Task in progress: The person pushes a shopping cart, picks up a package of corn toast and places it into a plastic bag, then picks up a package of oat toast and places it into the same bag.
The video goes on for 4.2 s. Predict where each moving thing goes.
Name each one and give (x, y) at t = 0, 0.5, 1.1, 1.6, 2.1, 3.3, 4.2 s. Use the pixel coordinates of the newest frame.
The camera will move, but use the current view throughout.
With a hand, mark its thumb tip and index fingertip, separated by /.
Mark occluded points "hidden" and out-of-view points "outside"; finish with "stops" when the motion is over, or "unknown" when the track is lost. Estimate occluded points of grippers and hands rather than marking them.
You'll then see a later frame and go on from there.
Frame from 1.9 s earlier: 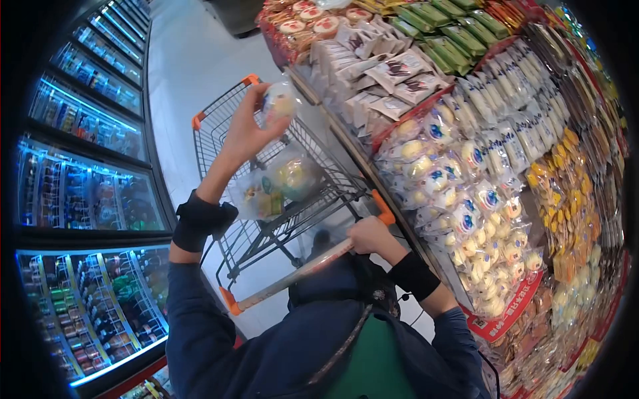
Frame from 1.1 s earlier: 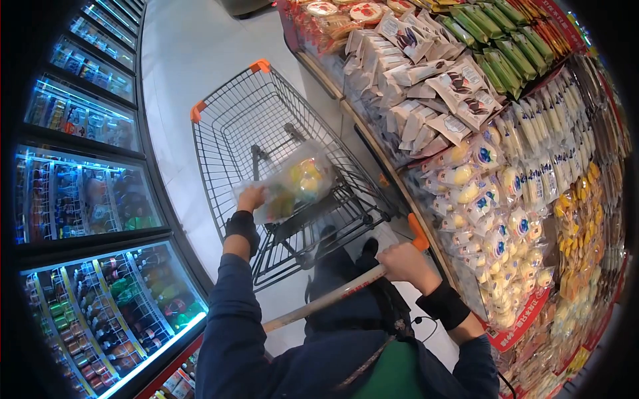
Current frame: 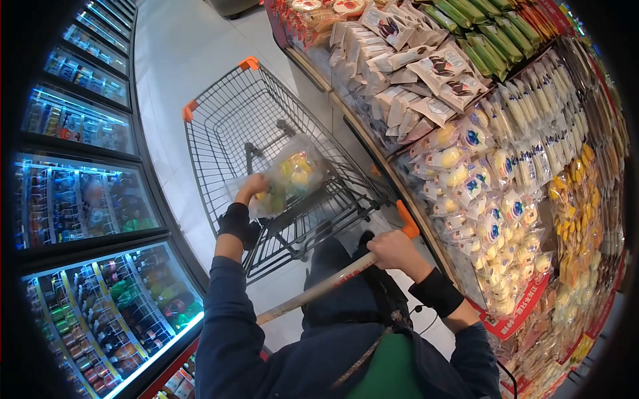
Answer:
wire shopping cart with orange corners: (278, 180) (286, 178) (313, 195) (326, 202) (322, 179) (314, 185) (287, 191)
narrow white and blue bread packet: (512, 170) (512, 170) (512, 170) (512, 170) (520, 162) (527, 167) (418, 194)
left hand: (268, 180)/(266, 184) (269, 175)/(258, 178) (524, 163)/(532, 150) (525, 176)/(540, 175) (524, 179)/(539, 180) (538, 190)/(550, 181) (450, 216)/(469, 189)
right hand: (378, 258)/(380, 252) (379, 258)/(380, 254) (377, 257)/(377, 252) (377, 262)/(378, 257) (375, 263)/(377, 259) (375, 267)/(376, 263) (373, 269)/(374, 263)

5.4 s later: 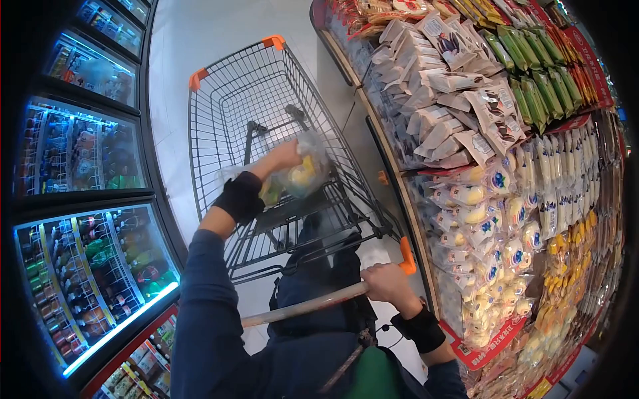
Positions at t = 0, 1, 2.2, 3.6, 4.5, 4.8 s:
wire shopping cart with orange corners: (282, 165) (273, 159) (274, 162) (275, 162) (288, 184) (292, 198)
clear plastic bag with green label: (264, 190) (253, 180) (240, 182) (251, 187) (244, 172) (244, 172)
left hand: (300, 162)/(295, 148) (255, 178)/(256, 163) (320, 184)/(310, 176) (232, 155)/(234, 154) (282, 293)/(277, 280) (280, 324)/(269, 307)
right hand: (369, 286)/(370, 281) (364, 286)/(366, 279) (357, 284)/(359, 280) (358, 285)/(360, 280) (356, 289)/(358, 281) (353, 291)/(351, 277)

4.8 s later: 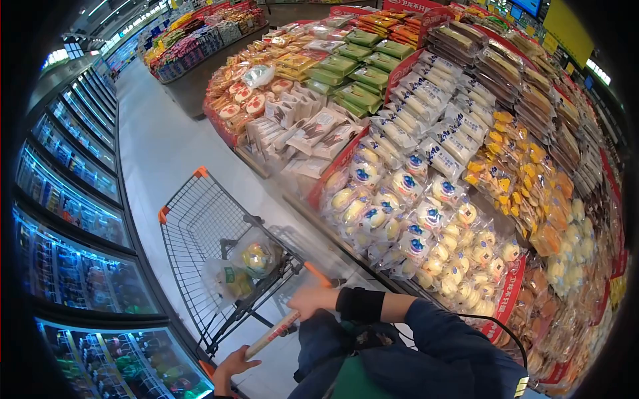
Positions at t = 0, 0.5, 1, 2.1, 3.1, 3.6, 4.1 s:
wire shopping cart with orange corners: (228, 261) (237, 263) (240, 265) (234, 282) (286, 292) hidden hidden
left hand: (259, 361)/(250, 353) (238, 368)/(231, 367) (235, 369)/(232, 370) (237, 370)/(232, 373) (281, 389)/(273, 392) unknown
right hand: (303, 318)/(300, 309) (307, 317)/(305, 310) (308, 317)/(306, 312) (311, 319)/(310, 314) (357, 330)/(355, 326) unknown

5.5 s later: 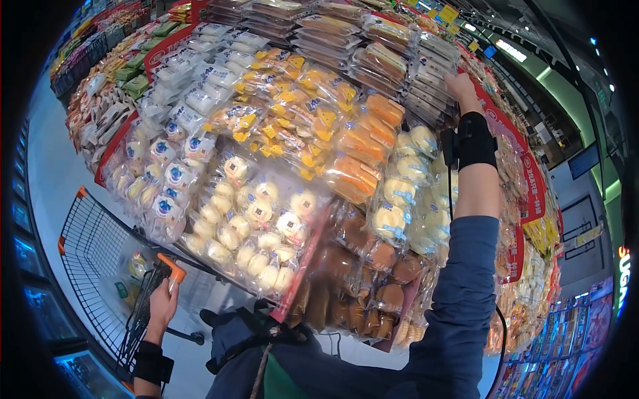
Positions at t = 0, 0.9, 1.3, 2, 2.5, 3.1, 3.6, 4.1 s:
wire shopping cart with orange corners: (115, 274) (112, 272) (112, 279) (117, 315) stops
square white and blue toast packet: (436, 75) (429, 73) (431, 72) (248, 220) (234, 276) (225, 275) (221, 277) (226, 297)
left hand: (175, 285)/(170, 289) (175, 287)/(169, 289) (176, 288)/(169, 289) (172, 286)/(167, 266) (194, 300)/(193, 270) (192, 309)/(183, 277) (190, 310)/(184, 281) (188, 312)/(193, 288)
right hand: (441, 73)/(458, 78) (428, 75)/(451, 81) (439, 68)/(447, 71) (262, 211)/(248, 200) (253, 279)/(241, 258) (249, 305)/(236, 261) (252, 303)/(238, 268) (262, 305)/(230, 314)

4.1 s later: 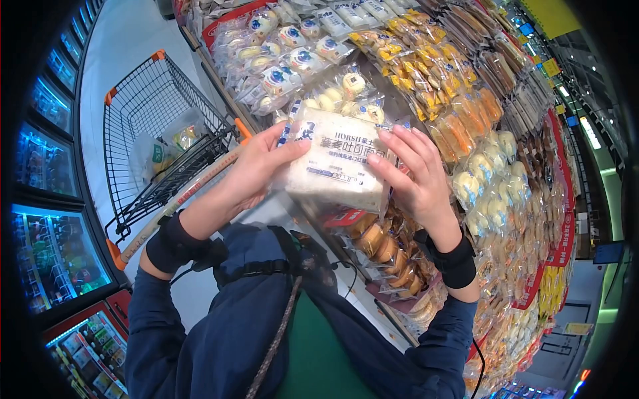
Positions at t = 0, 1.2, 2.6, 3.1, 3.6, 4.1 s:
square white and blue toast packet: (337, 160) (335, 133) (352, 138) (347, 145) (345, 134) (340, 119)
left hand: (310, 143)/(316, 132) (322, 145)/(328, 130) (309, 156)/(315, 129) (302, 148)/(312, 133) (301, 143)/(308, 121) (299, 133)/(304, 115)
right hand: (391, 171)/(373, 156) (371, 174)/(364, 146) (384, 171)/(382, 130) (383, 183)/(382, 134) (401, 156)/(402, 128) (398, 167)/(406, 132)

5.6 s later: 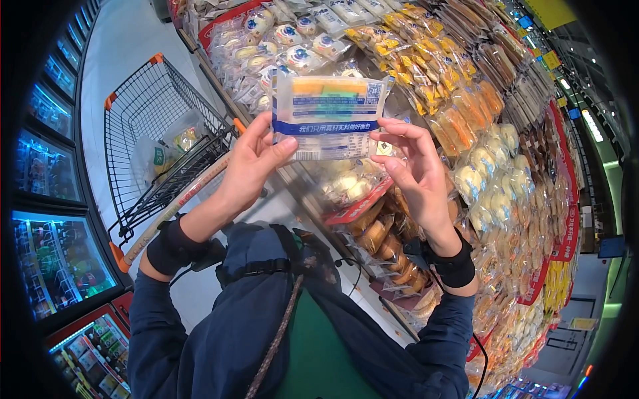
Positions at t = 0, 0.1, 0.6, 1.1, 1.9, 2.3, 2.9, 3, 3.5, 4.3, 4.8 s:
square white and blue toast packet: (329, 117) (329, 117) (328, 117) (328, 117) (332, 117) (343, 121) (342, 124) (343, 124) (341, 125) (381, 119) (375, 138)
left hand: (293, 140)/(294, 115) (293, 141)/(294, 116) (295, 142)/(296, 116) (296, 141)/(296, 114) (292, 127)/(300, 105) (291, 128)/(300, 104) (290, 131)/(303, 109) (291, 132)/(304, 110) (292, 135)/(305, 113) (348, 201)/(372, 159) (322, 155)/(314, 100)
right hand: (385, 161)/(390, 127) (385, 161)/(389, 127) (385, 159)/(387, 126) (381, 159)/(383, 125) (377, 160)/(392, 111) (388, 155)/(399, 113) (392, 153)/(398, 113) (394, 154)/(396, 114) (397, 151)/(397, 116) (363, 179)/(365, 141) (406, 159)/(398, 130)

